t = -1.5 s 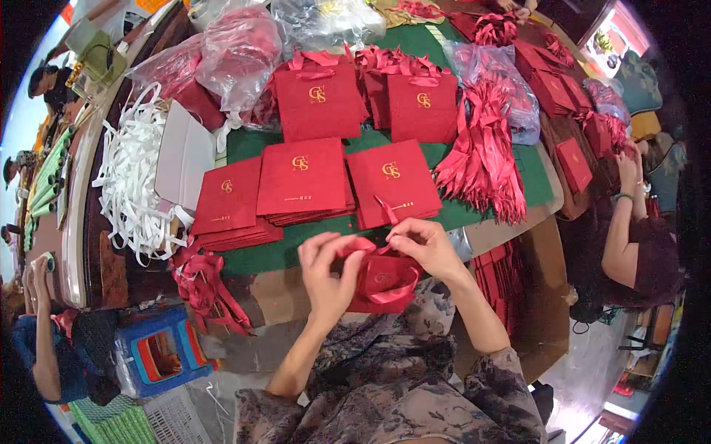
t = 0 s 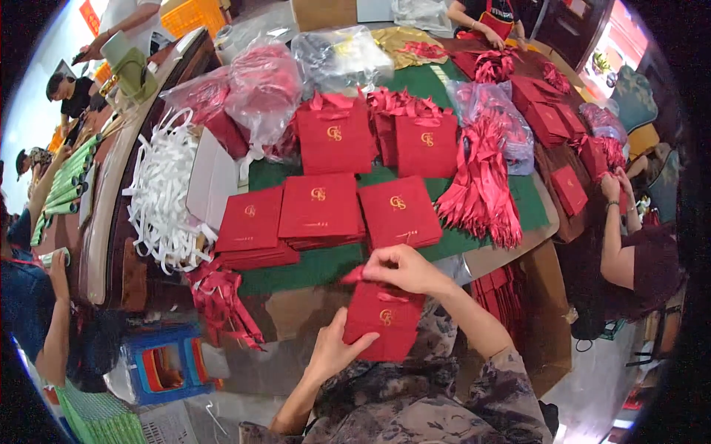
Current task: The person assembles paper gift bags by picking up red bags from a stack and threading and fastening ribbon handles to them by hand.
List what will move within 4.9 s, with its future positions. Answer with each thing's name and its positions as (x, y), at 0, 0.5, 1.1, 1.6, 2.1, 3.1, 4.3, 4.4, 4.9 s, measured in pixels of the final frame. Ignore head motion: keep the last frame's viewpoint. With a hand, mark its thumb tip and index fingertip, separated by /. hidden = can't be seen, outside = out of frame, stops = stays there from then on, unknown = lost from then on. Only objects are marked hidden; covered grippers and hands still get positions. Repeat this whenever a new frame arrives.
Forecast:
red paper gift bag with gold logo: (384, 320) (394, 260) (421, 143) (426, 152) stops
red paper gift bag with gold logo: (399, 211) (399, 211) (399, 211) (399, 211) (404, 214) (374, 286) (373, 276) (373, 276) (384, 291)
red satin ribbon handle: (381, 289) (398, 227) (424, 116) (428, 126) stops
left hand: (377, 337)/(358, 312) (381, 277)/(363, 253) (374, 278)/(359, 256) (378, 275)/(361, 250) (376, 275)/(365, 246) (347, 312)/(332, 285) (396, 301)/(396, 292) (397, 300)/(397, 291) (382, 275)/(372, 252)
right hand: (366, 274)/(370, 278) (424, 248)/(416, 232) (441, 128)/(443, 122) (451, 136)/(462, 126) (423, 234)/(439, 217) (465, 236)/(467, 225) (396, 301)/(398, 285) (399, 299)/(403, 288) (404, 273)/(403, 268)

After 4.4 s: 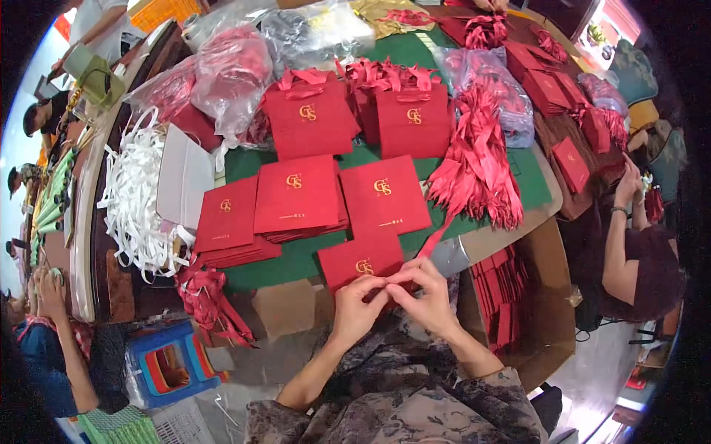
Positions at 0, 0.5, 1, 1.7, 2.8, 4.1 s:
red paper gift bag with gold logo: (362, 265) (374, 281) (376, 286) (375, 291) (346, 316) (351, 292)
red satin ribbon handle: (430, 244) (433, 238) (436, 240) (434, 243) (432, 259) (410, 288)
left hand: (389, 289)/(388, 280) (371, 263)/(359, 239) (374, 269)/(365, 254) (367, 276)/(364, 268) (370, 309)/(370, 308) (382, 278)/(375, 265)
right hand: (391, 289)/(394, 278) (395, 260)/(393, 255) (386, 261)/(392, 256) (378, 266)/(383, 260) (378, 297)/(382, 292) (426, 306)/(431, 300)

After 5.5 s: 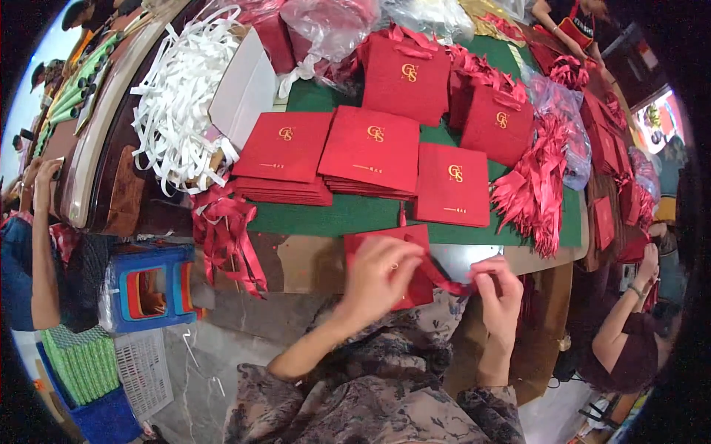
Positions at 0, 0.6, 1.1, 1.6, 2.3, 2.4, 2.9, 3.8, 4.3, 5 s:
red paper gift bag with gold logo: (389, 269) (402, 277) (410, 281) (412, 281) (429, 271) (430, 271) (418, 286) (410, 288) stops
red satin ribbon handle: (444, 282) (456, 258) (453, 262) (453, 263) (453, 264) (453, 263) (443, 270) (425, 283) (414, 271) (437, 254)
left hand: (416, 262)/(417, 251) (377, 251)/(379, 242) (388, 254)/(391, 249) (391, 255)/(394, 251) (392, 259)/(398, 247) (392, 259)/(397, 247) (402, 273)/(402, 258) (398, 276)/(407, 270) (401, 268)/(405, 262) (404, 252)/(398, 246)
right hand: (474, 275)/(473, 266) (416, 269)/(418, 262) (408, 271)/(411, 262) (404, 271)/(408, 264) (405, 265)/(410, 256) (407, 265)/(412, 256) (418, 258)/(420, 252) (418, 262)/(416, 261) (406, 250)/(411, 256) (452, 231)/(457, 231)

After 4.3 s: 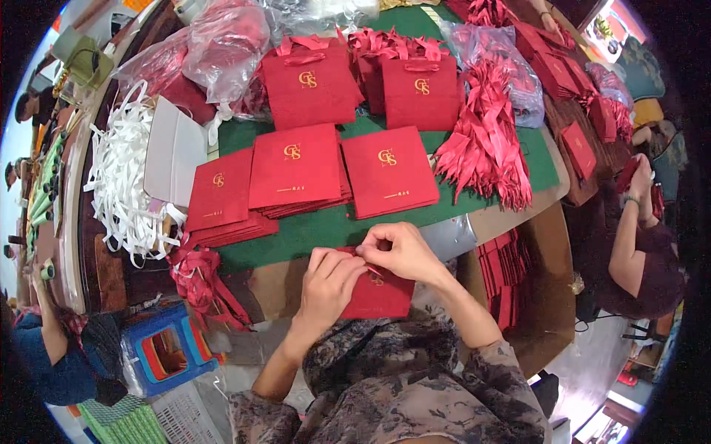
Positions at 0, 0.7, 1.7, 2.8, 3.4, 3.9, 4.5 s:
red paper gift bag with gold logo: (377, 287) (384, 289) (397, 284) (384, 266) (381, 267) (378, 271) (402, 266)
red satin ribbon handle: (375, 270) (395, 245) (389, 252) (402, 230) (389, 215) (388, 218) (400, 219)
left hand: (362, 270)/(361, 264) (362, 253)/(355, 249) (384, 250)/(376, 245) (374, 282)/(359, 249) (382, 262)/(363, 229) (407, 243)/(405, 238) (378, 274)/(353, 247)
right hand: (361, 252)/(370, 255) (402, 218)/(410, 216) (390, 241)/(386, 235) (403, 206)/(399, 209) (403, 203)/(401, 203) (399, 206)/(398, 207) (415, 200)/(412, 198)

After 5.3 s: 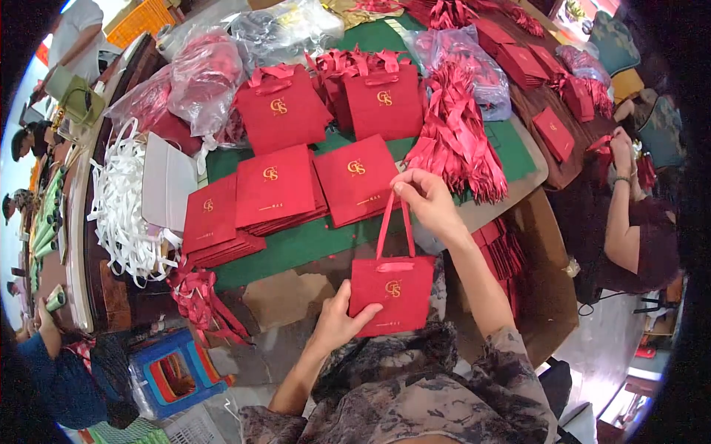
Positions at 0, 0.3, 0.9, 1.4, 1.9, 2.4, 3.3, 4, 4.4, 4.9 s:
red paper gift bag with gold logo: (391, 295) (392, 295) (347, 281) (349, 271) (356, 265) (350, 262) (356, 265) (363, 270) stops
red satin ribbon handle: (388, 216) (388, 215) (358, 222) (348, 206) stops
red satin ribbon handle: hidden hidden hidden hidden (443, 193) (410, 217) (418, 209) stops
left hand: (378, 306)/(364, 279) (379, 304)/(366, 279) (353, 300)/(334, 282) (367, 314)/(363, 276) (374, 302)/(366, 273) (396, 276)/(398, 261) (354, 246)/(342, 226) (360, 253)/(356, 239) (362, 257)/(358, 244) (361, 257)/(358, 246)
right hand: (396, 185)/(392, 184) (398, 185)/(395, 184) (330, 264)/(344, 235) (378, 229)/(374, 220) (432, 207)/(439, 205) (407, 275)/(410, 265) (396, 254)/(397, 248) (379, 250)/(381, 243) stops

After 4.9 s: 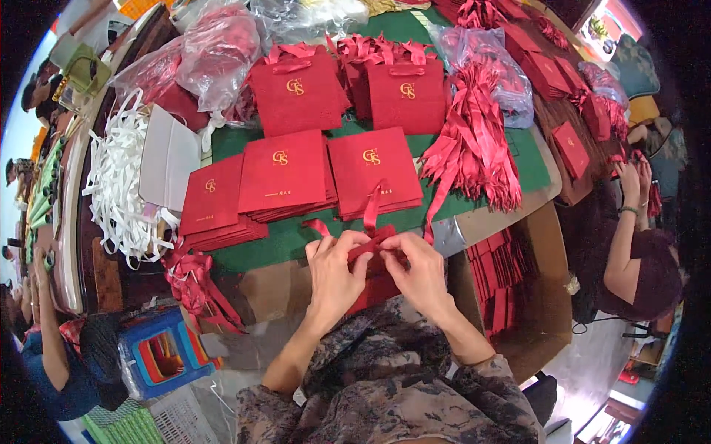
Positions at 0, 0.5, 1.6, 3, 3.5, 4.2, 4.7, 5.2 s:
red paper gift bag with gold logo: (372, 272) (373, 277) (363, 272) (350, 268) (350, 268) (353, 275) (354, 274) (364, 268)
red satin ribbon handle: (433, 211) (436, 206) (416, 237) (397, 263) (387, 272) (344, 277) (342, 283) (345, 278)
left hand: (367, 254)/(366, 243) (374, 257)/(373, 254) (365, 243)/(355, 239) (394, 270)/(393, 255) (370, 272)/(370, 264) (324, 256)/(320, 248) (325, 259)/(325, 255) (324, 259)/(322, 255)
right hand: (384, 253)/(388, 245) (388, 244)/(388, 240) (394, 271)/(405, 260) (400, 273)/(398, 261) (399, 274)/(396, 265) (346, 257)/(351, 252) stops

